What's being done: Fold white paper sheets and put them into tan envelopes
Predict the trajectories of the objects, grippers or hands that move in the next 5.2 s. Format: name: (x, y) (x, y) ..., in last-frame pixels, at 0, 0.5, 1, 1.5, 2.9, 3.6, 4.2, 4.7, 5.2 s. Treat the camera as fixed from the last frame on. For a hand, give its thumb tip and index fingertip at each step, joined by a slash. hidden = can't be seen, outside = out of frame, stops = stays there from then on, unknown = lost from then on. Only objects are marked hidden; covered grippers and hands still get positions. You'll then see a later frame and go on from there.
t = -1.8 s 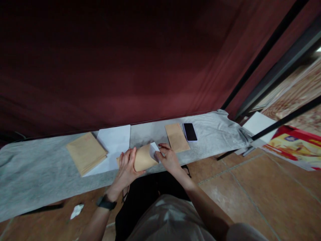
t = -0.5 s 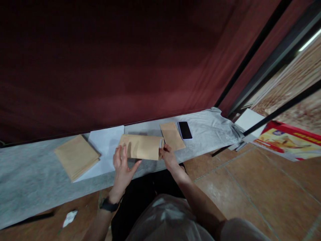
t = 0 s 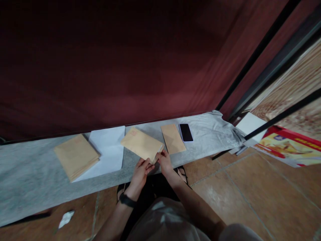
left hand: (151, 159)/(149, 158) (141, 154)/(141, 153) (136, 155)/(134, 151) (150, 142)/(149, 136) (143, 161)/(144, 155) (142, 162)/(145, 159) (147, 142)/(149, 137) (148, 140)/(150, 134) (148, 153)/(150, 146)

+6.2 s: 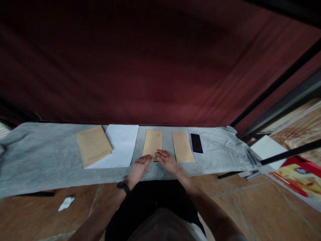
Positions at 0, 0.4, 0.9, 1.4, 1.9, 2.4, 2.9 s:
right hand: (158, 158)/(155, 154) (156, 145)/(157, 136) (150, 148)/(149, 140) (149, 141)/(150, 135) (157, 162)/(154, 156) (160, 161)/(157, 161) (160, 161)/(159, 159)

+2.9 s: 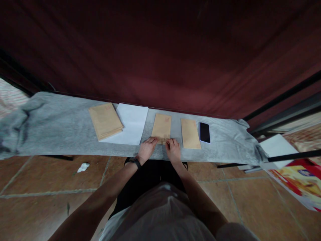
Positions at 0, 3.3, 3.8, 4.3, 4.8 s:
left hand: (155, 144)/(159, 141) (159, 144)/(158, 141) (159, 144)/(158, 142) (161, 144)/(159, 141) (163, 143)/(162, 147)

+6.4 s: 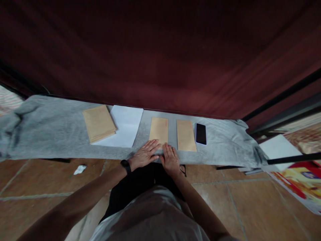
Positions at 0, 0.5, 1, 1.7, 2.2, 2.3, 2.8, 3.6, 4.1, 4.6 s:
left hand: (158, 157)/(160, 146) (155, 159)/(158, 149) (155, 156)/(154, 147) (155, 153)/(157, 152) (153, 151)/(157, 149) (151, 150)/(156, 147) (147, 147)/(153, 145) (166, 146)/(165, 143) (159, 144)/(154, 143) (155, 146)/(153, 142)
right hand: (161, 157)/(164, 146) (157, 156)/(159, 147) (163, 155)/(164, 147) (166, 151)/(164, 149) (165, 150)/(163, 148) (165, 150)/(163, 148) (165, 149)/(161, 143) (165, 144)/(166, 144) (167, 143)/(168, 147) (163, 153)/(162, 147)

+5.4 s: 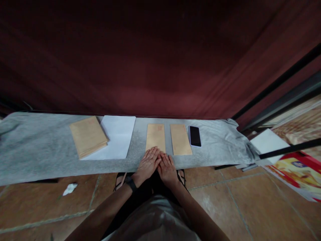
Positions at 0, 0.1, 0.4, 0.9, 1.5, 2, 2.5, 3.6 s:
left hand: (160, 159)/(161, 150) (160, 155)/(162, 147) (162, 142)/(164, 135) (163, 138)/(165, 132) (159, 159)/(162, 149) (153, 167)/(153, 154) (155, 171)/(155, 156) (150, 153)/(149, 150)

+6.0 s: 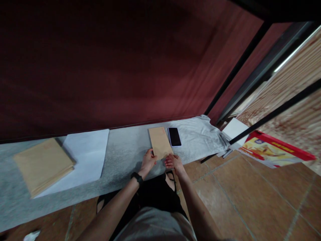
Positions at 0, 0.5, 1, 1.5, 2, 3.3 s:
left hand: (157, 157)/(156, 151) (158, 157)/(156, 150) (156, 160)/(155, 151) (100, 179)/(90, 172) (91, 180)/(95, 179) (92, 178)/(93, 179)

